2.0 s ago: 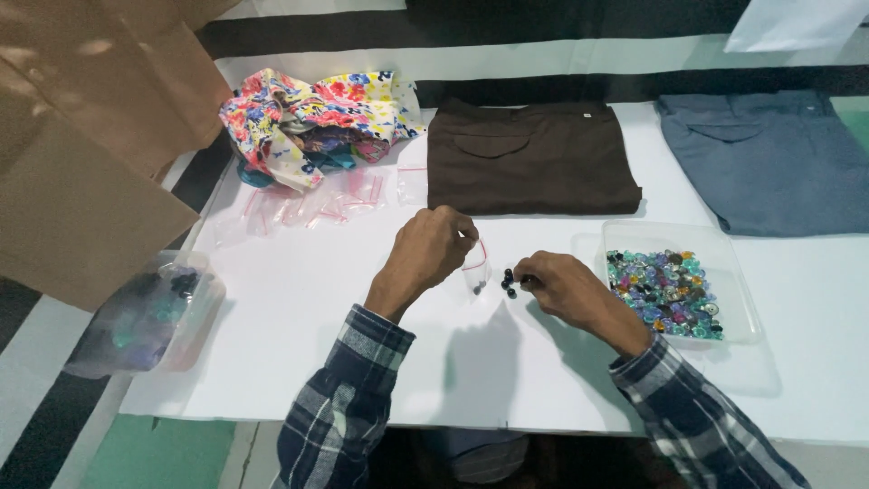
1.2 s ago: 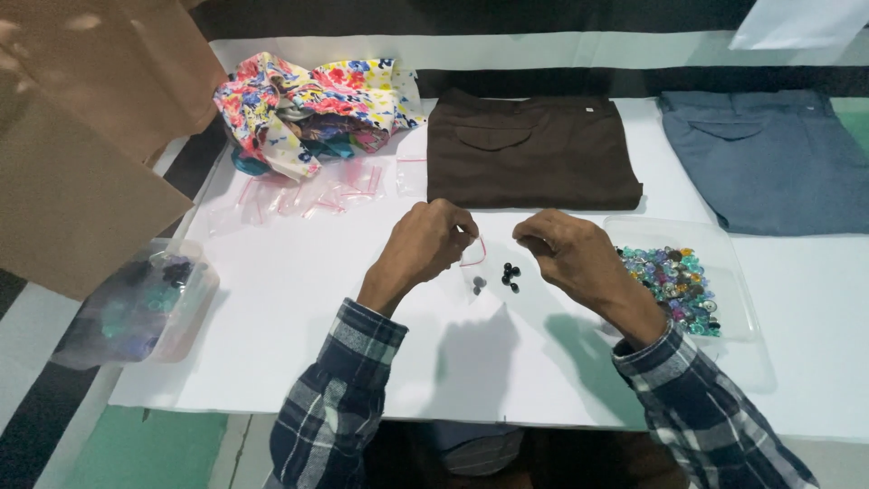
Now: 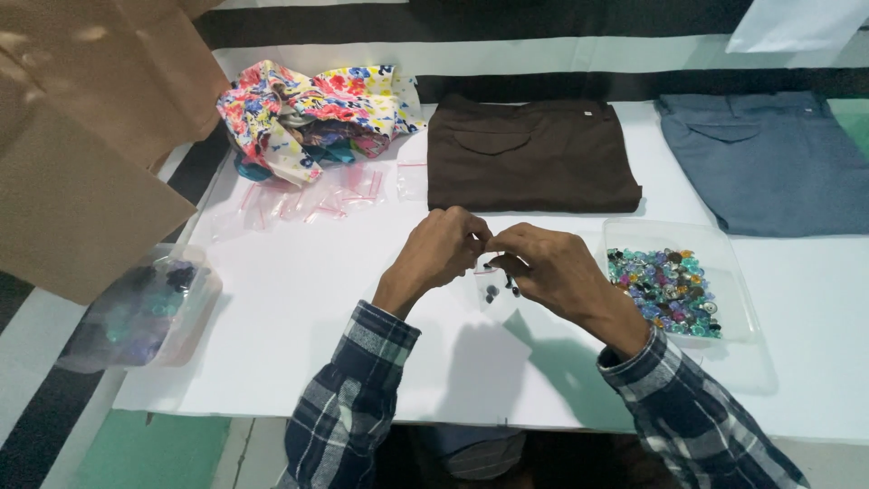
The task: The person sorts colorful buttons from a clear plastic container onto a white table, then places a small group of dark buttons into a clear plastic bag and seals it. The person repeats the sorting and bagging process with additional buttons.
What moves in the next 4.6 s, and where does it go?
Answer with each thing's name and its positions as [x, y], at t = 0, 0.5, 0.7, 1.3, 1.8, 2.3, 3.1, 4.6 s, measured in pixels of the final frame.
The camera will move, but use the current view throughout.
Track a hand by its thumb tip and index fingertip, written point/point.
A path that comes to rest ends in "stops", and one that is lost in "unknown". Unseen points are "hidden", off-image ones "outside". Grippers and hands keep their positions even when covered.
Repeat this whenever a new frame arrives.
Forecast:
small clear zip bag with red seal: [487, 281] [475, 274] [479, 275] [481, 282] [473, 274] [473, 278] stops
small black button: [508, 276] [508, 276] [508, 276] [508, 276] [508, 276] [508, 276] [508, 276] [507, 245]
small black button: [516, 292] [515, 289] [515, 287] [484, 256] hidden hidden hidden hidden
left hand: [475, 254]/[490, 243] [463, 249]/[476, 245] [468, 249]/[482, 246] [471, 258]/[486, 253] [462, 251]/[474, 248] [463, 255]/[476, 251] stops
right hand: [502, 260]/[489, 247] [516, 292]/[516, 281] [519, 292]/[515, 280] [496, 264]/[485, 253] [518, 281]/[509, 272] [509, 282]/[506, 268] [525, 266]/[520, 255] [515, 250]/[509, 240]

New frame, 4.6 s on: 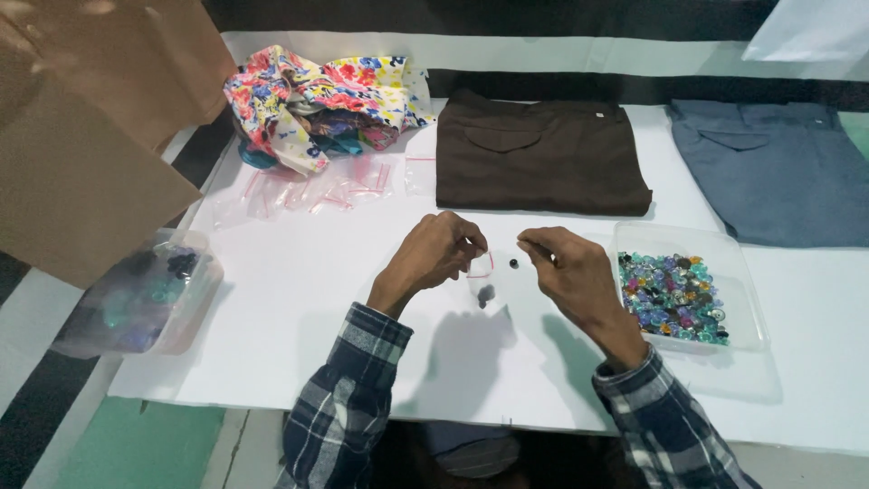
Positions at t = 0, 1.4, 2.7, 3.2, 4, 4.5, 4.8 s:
left hand: [477, 254]/[486, 252] [478, 256]/[488, 253] [483, 255]/[476, 223] [487, 274]/[480, 239] [472, 241]/[474, 239] [469, 246]/[470, 245] [476, 252]/[473, 249]
right hand: [527, 246]/[522, 236] [502, 275]/[502, 238] [489, 243]/[488, 234] [497, 234]/[495, 230] [481, 250]/[480, 238] [477, 247]/[477, 243] [472, 250]/[471, 250]

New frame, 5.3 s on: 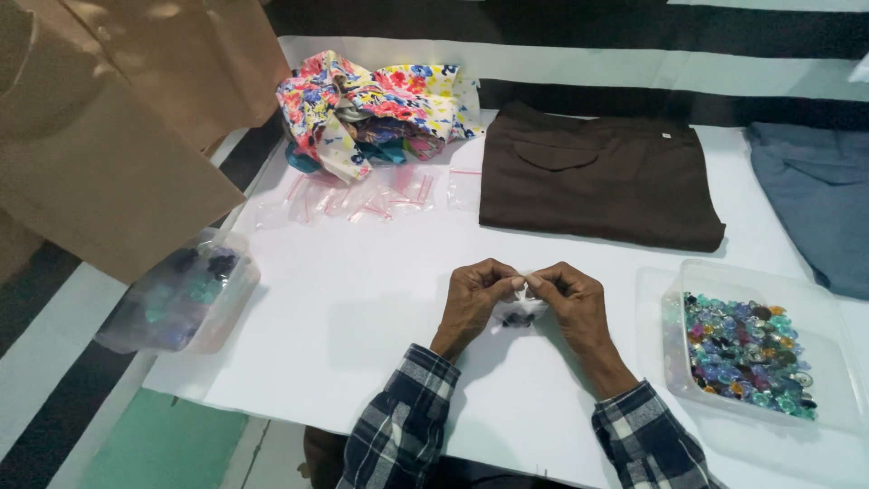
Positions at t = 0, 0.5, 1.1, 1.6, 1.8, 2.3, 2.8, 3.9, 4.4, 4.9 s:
small clear zip bag with red seal: [519, 304] [512, 299] [413, 272] [159, 312] [144, 314] [167, 312] [175, 312] hidden hidden hidden
left hand: [523, 279]/[521, 278] [514, 270]/[512, 268] [376, 275]/[377, 275] [150, 353]/[121, 344] [124, 345]/[102, 332] [176, 346]/[176, 336] [207, 353]/[160, 323] [713, 324]/[743, 323] [712, 327]/[704, 337] [736, 329]/[746, 329]
right hand: [525, 277]/[523, 281] [515, 273]/[511, 270] [447, 267]/[449, 247] [177, 286]/[178, 275] [175, 294]/[165, 279] [193, 330]/[172, 300] [204, 326]/[171, 289] [774, 335]/[752, 335] [801, 355]/[785, 342] [828, 353]/[790, 344]

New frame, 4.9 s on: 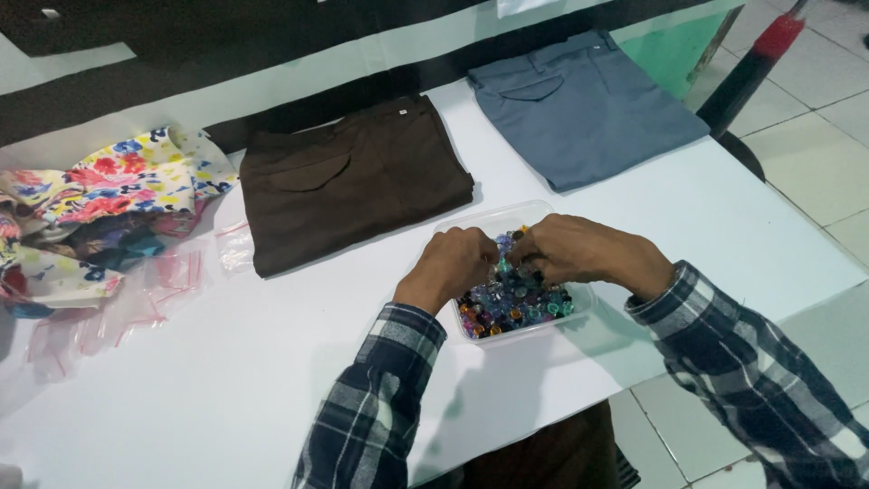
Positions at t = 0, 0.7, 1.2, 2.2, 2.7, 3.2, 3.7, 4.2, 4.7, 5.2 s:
dark round button: hidden hidden hidden hidden hidden hidden [481, 274] [470, 268] [461, 238] [438, 234]
left hand: [486, 268]/[495, 263] [473, 263]/[475, 262] [473, 266]/[473, 269] [478, 275]/[484, 271] [486, 273]/[477, 269] [483, 275]/[483, 269] [469, 273]/[483, 267] [456, 270]/[473, 264] [461, 247]/[472, 235] [453, 236]/[463, 225]
right hand: [530, 264]/[515, 265] [521, 273]/[521, 277] [523, 262]/[518, 265] [513, 266]/[512, 270] [515, 267]/[503, 265] [518, 265]/[498, 254] [491, 286]/[497, 285] [492, 299]/[493, 294] [489, 275]/[492, 276] [466, 260]/[476, 265]

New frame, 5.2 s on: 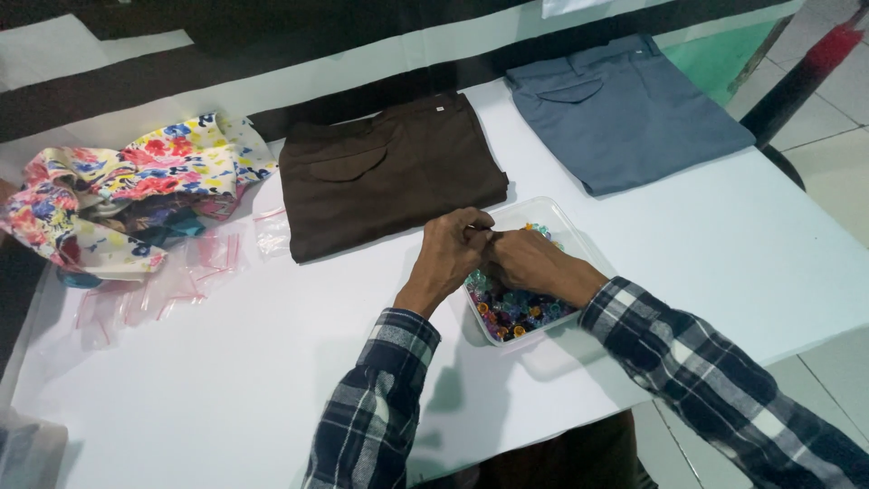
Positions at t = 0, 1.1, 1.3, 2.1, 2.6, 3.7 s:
dark round button: [471, 231] [470, 252] [449, 264] [367, 320] [374, 311] hidden
dark round button: hidden [516, 249] [480, 256] [374, 319] [380, 311] [406, 340]
left hand: [486, 234]/[496, 223] [473, 255]/[470, 237] [454, 273]/[449, 252] [368, 326]/[364, 304] [372, 320]/[362, 291] [370, 314]/[351, 284]
right hand: [495, 260]/[505, 265] [521, 256]/[511, 241] [484, 266]/[475, 243] [382, 320]/[375, 309] [383, 313]/[381, 301] [402, 352]/[395, 326]

